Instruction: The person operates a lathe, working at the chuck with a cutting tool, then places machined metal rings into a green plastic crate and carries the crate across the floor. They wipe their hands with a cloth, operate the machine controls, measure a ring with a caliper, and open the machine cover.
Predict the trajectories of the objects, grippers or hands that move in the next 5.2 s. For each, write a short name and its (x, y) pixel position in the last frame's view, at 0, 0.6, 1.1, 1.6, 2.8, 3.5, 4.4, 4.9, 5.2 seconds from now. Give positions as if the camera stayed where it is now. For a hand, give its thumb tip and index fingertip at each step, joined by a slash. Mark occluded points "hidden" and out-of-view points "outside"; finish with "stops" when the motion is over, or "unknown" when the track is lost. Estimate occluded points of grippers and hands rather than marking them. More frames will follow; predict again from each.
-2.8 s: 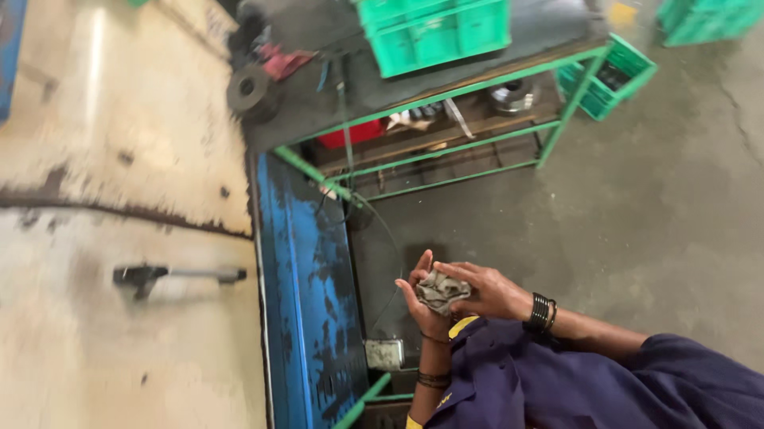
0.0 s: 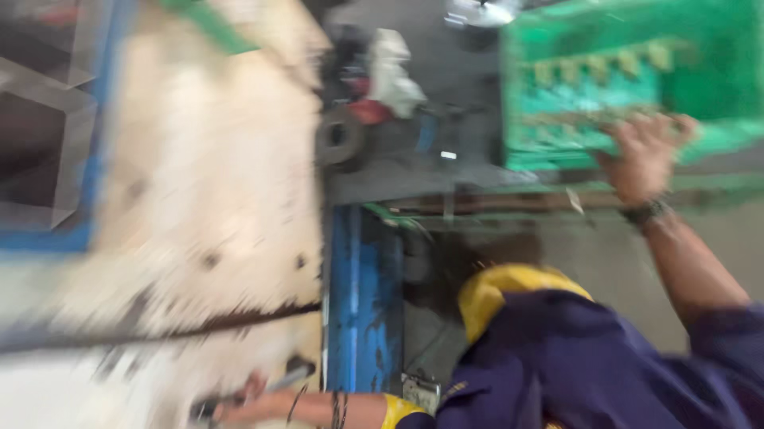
green plastic crate with pegs: (627, 83) (544, 87) (510, 170) outside outside outside outside outside hidden
left hand: (216, 397)/(234, 381) (468, 322)/(467, 313) (567, 319)/(541, 315) outside outside outside outside outside outside
right hand: (598, 154)/(608, 141) (561, 103)/(570, 81) (567, 138)/(550, 124) (650, 425)/outside outside outside outside (735, 371)/(704, 355) (690, 327)/(691, 324)

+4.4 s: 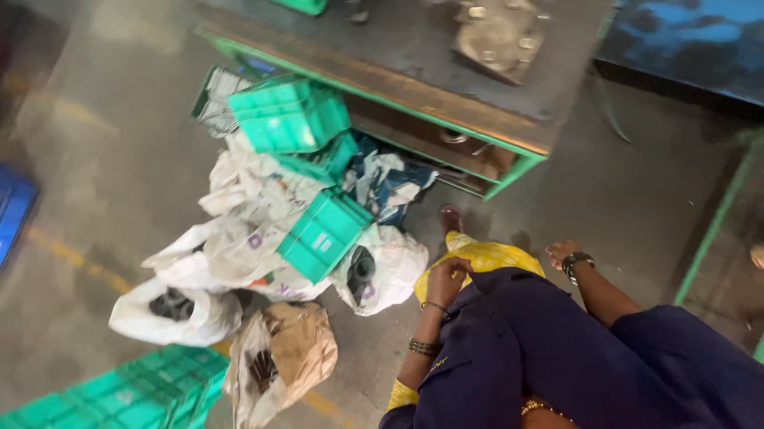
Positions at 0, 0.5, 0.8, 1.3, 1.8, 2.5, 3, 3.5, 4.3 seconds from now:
left hand: (466, 265)/(472, 261) (554, 258)/(563, 267) (660, 234)/(661, 240) (758, 128)/outside outside outside outside outside outside
right hand: (532, 237)/(529, 243) (607, 322)/(614, 311) (668, 314)/(657, 317) outside outside outside outside outside outside

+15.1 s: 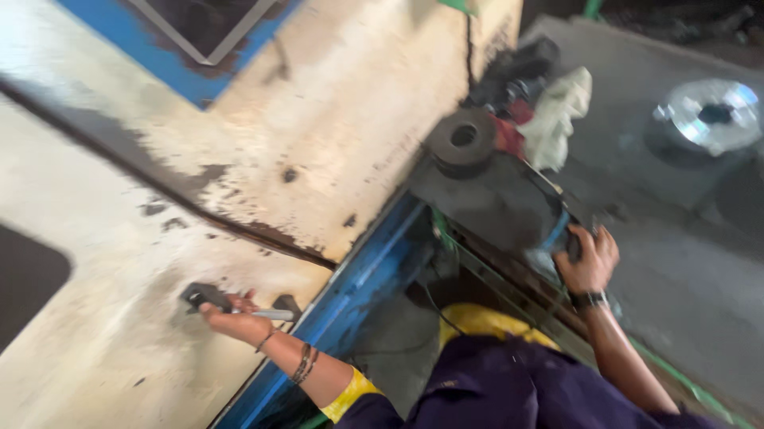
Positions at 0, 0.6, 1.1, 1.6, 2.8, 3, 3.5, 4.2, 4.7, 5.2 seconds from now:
black air gun with blue trigger: (575, 218) (581, 213) (518, 261) (426, 393) (289, 214) (289, 204) (274, 248) (331, 375) (310, 383) outside
cream sliding lathe door: (107, 304) (107, 304) (84, 327) (88, 360) outside stops
shiny machined metal ring: hidden hidden hidden hidden (58, 299) (58, 299) (108, 259) (195, 383) outside outside
left hand: (199, 311)/(225, 305) (212, 297)/(238, 295) (245, 270)/(271, 280) (289, 237)/(307, 255) outside (154, 274)/(131, 257) (161, 244)/(155, 237) (250, 378)/(240, 374) outside/(231, 418) outside
right hand: (558, 248)/(573, 222) (561, 247)/(585, 216) (509, 317)/(486, 268) outside/(407, 382) (301, 240)/(284, 229) (308, 249)/(285, 226) (297, 274)/(265, 255) (361, 390)/(327, 359) (357, 408)/(306, 380) outside

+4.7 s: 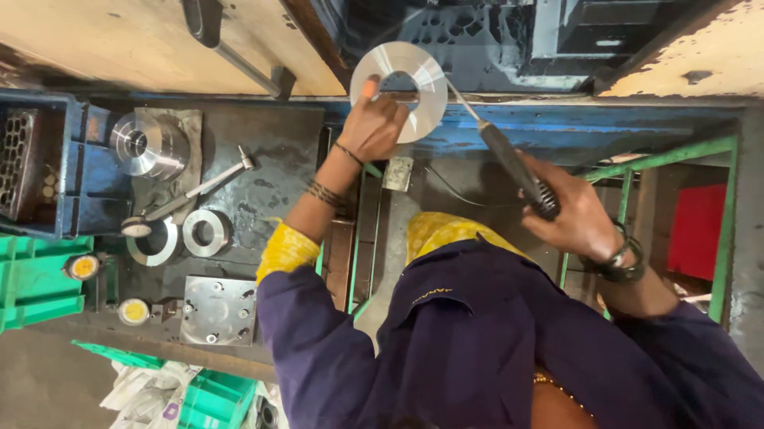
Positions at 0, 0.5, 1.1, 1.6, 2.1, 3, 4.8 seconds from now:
black air gun with blue trigger: (513, 164) (466, 205) outside (516, 207) outside hidden hidden
cream sliding lathe door: (155, 45) (155, 45) (155, 45) (155, 45) (155, 45) (155, 45) outside
shiny machined metal ring: (399, 92) (346, 164) (263, 229) hidden hidden (258, 221) (258, 221)
dark metal ring blank: hidden hidden hidden hidden outside (493, 73) outside
left hand: (402, 129)/(402, 109) (349, 155)/(357, 160) (292, 217)/(275, 221) (487, 102)/(486, 89) (759, 191)/outside (460, 145)/(478, 128) (219, 101)/(248, 102)
right hand: (528, 221)/(520, 160) (505, 241)/(464, 198) (482, 51)/outside (510, 248)/(523, 199) outside (493, 190)/(488, 92) outside

